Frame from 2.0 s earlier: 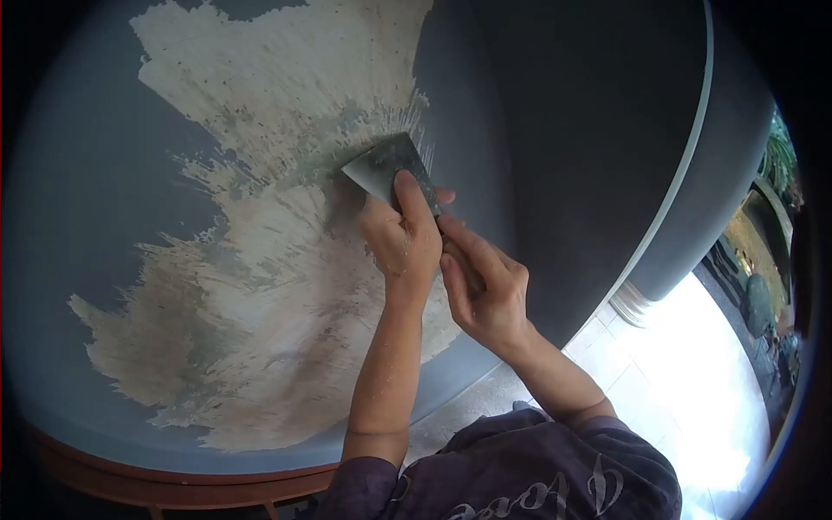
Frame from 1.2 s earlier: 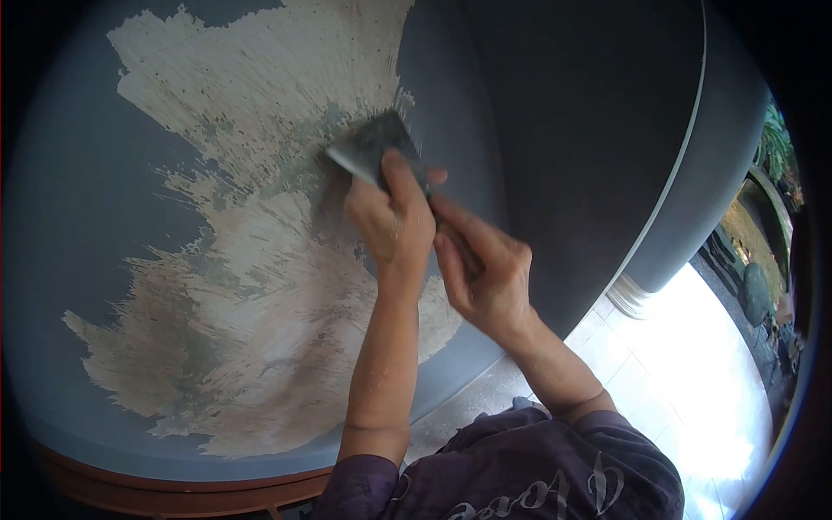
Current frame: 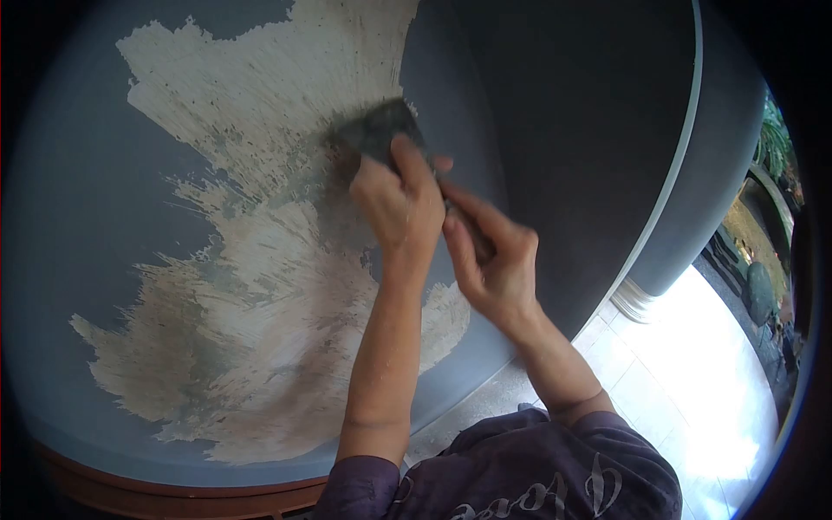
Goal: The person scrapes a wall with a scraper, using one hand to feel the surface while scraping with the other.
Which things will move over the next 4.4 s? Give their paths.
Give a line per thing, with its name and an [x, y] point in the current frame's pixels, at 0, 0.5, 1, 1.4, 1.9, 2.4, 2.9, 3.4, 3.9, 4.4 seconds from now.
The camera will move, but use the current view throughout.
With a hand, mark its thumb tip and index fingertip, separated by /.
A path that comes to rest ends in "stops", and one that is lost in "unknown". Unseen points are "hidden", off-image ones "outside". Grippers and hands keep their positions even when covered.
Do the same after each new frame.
metal paint scraper: [383, 138] [384, 123] [386, 114] [390, 91] [404, 66] [401, 79] [401, 99] outside [391, 133] [386, 118]
left hand: [403, 135]/[430, 163] [402, 120]/[427, 146] [405, 111]/[431, 141] [410, 90]/[430, 125] [422, 64]/[441, 100] [423, 78]/[439, 111] [425, 91]/[444, 127] [453, 9]/[456, 42] [410, 126]/[439, 156] [406, 115]/[432, 144]
right hand: [449, 226]/[452, 189] [447, 213]/[450, 177] [450, 203]/[453, 168] [455, 183]/[457, 149] [468, 153]/[468, 124] [472, 166]/[471, 133] [476, 181]/[475, 149] [499, 82]/[495, 58] [460, 230]/[462, 182] [450, 214]/[451, 162]

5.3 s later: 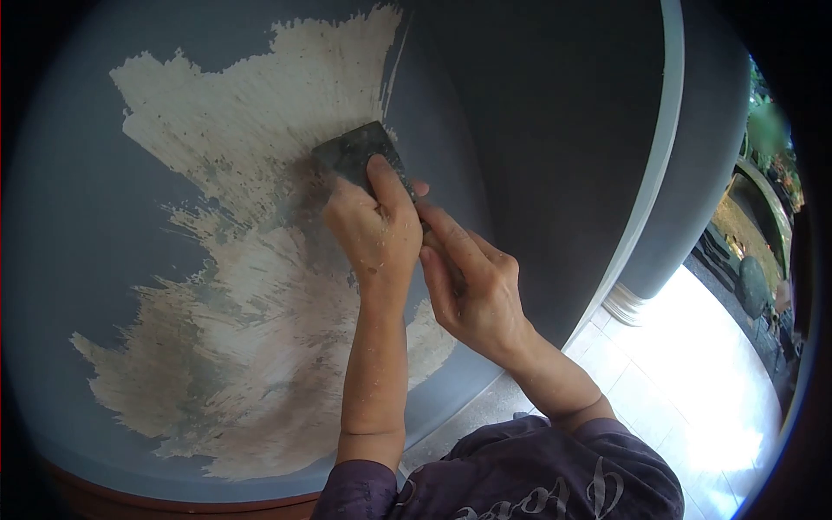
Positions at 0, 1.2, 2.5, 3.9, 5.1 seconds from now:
metal paint scraper: [360, 159] [366, 155] [365, 153] [377, 90] [355, 136]
left hand: [380, 155]/[409, 190] [388, 147]/[416, 184] [386, 146]/[413, 180] [393, 92]/[408, 133] [374, 131]/[402, 170]
right hand: [427, 252]/[428, 205] [433, 246]/[434, 196] [431, 240]/[429, 196] [441, 184]/[441, 137] [415, 225]/[417, 183]

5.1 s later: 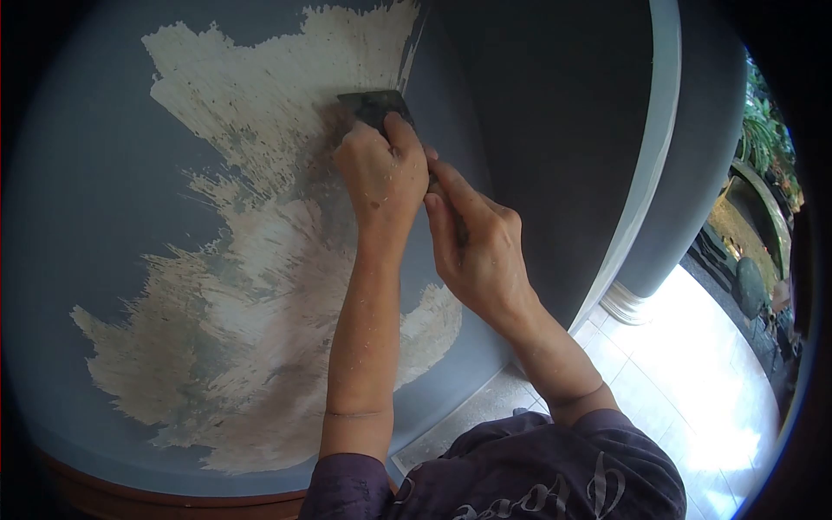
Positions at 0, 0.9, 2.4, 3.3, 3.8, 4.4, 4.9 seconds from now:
metal paint scraper: [377, 114] [398, 70] [419, 18] [407, 41] [414, 37] [407, 143] [401, 124]
left hand: [395, 111]/[417, 149] [415, 74]/[426, 111] [434, 27]/[431, 59] [422, 45]/[427, 80] [429, 32]/[425, 65] [326, 82]/[320, 38] [314, 80]/[326, 39]
right hand: [432, 196]/[434, 158] [458, 153]/[456, 115] [477, 95]/[476, 64] [470, 116]/[464, 88] [474, 111]/[472, 80] [439, 203]/[436, 154] [437, 182]/[433, 138]

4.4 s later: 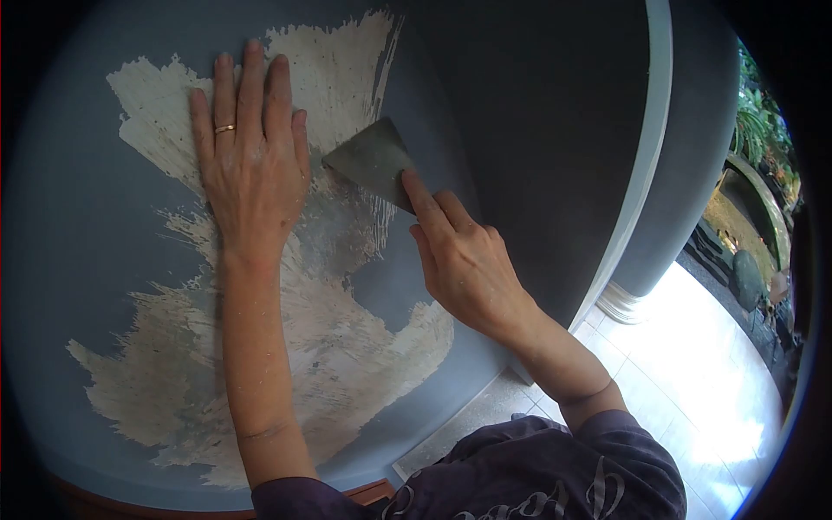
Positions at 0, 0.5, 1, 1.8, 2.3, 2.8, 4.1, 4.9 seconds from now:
metal paint scraper: [382, 168] [374, 149] [375, 129] [370, 151] [356, 163] [359, 152] [365, 144] [360, 133]
left hand: [294, 109]/[284, 63] [282, 108]/[290, 63] [278, 117]/[293, 71] [276, 121]/[292, 73] [279, 115]/[287, 79] [274, 118]/[282, 77] [270, 119]/[283, 78] [276, 114]/[282, 90]
right hand: [419, 230]/[413, 178] [414, 209]/[408, 162] [416, 178]/[409, 139] [425, 202]/[405, 145] [411, 232]/[376, 168] [413, 207]/[384, 148] [416, 205]/[382, 140] [414, 195]/[378, 133]

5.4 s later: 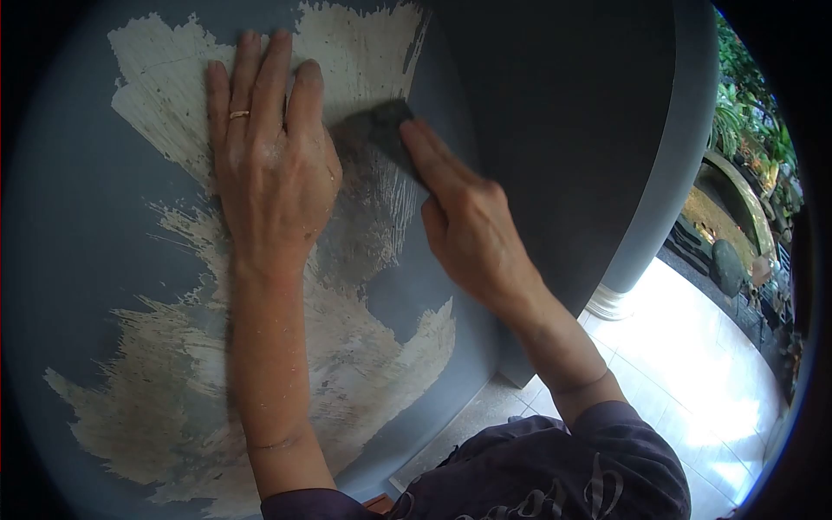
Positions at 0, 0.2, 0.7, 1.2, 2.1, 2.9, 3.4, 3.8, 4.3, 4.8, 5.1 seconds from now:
metal paint scraper: [391, 133] [408, 82] [385, 115] [403, 68] [414, 24] [402, 88] [392, 98] [408, 62] [400, 93] [406, 52] [403, 80]
right hand: [446, 192]/[415, 124] [450, 149]/[426, 85] [449, 170]/[413, 105] [452, 134]/[423, 67] [463, 98]/[438, 38] [457, 149]/[428, 84] [449, 158]/[417, 96] [457, 138]/[425, 70] [458, 150]/[424, 82] [456, 115]/[429, 53] [459, 133]/[426, 70]

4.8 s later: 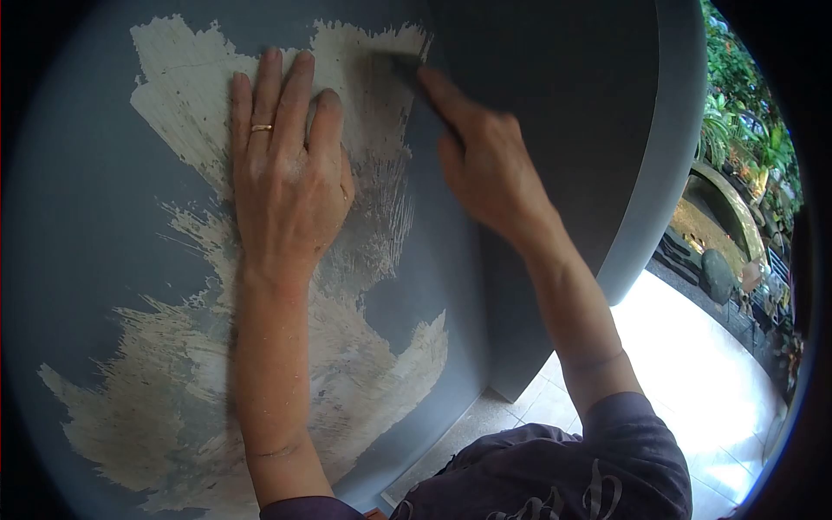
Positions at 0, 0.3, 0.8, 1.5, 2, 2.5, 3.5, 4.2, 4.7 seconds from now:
metal paint scraper: [411, 73] [407, 99] [417, 67] [406, 99] [404, 114] [420, 81] [414, 80] [406, 119] [395, 154]
left hand: [323, 123]/[328, 104] [320, 123]/[329, 98] [316, 125]/[329, 97] [330, 138]/[335, 108] [334, 145]/[337, 119] [336, 148]/[336, 127] [337, 145]/[341, 117] [340, 154]/[345, 123] [327, 157]/[342, 116]
right hand: [455, 133]/[431, 75] [457, 150]/[429, 90] [463, 137]/[434, 76] [459, 164]/[435, 99] [460, 171]/[438, 111] [455, 146]/[437, 87] [462, 139]/[441, 81] [454, 169]/[436, 110] [443, 204]/[425, 140]

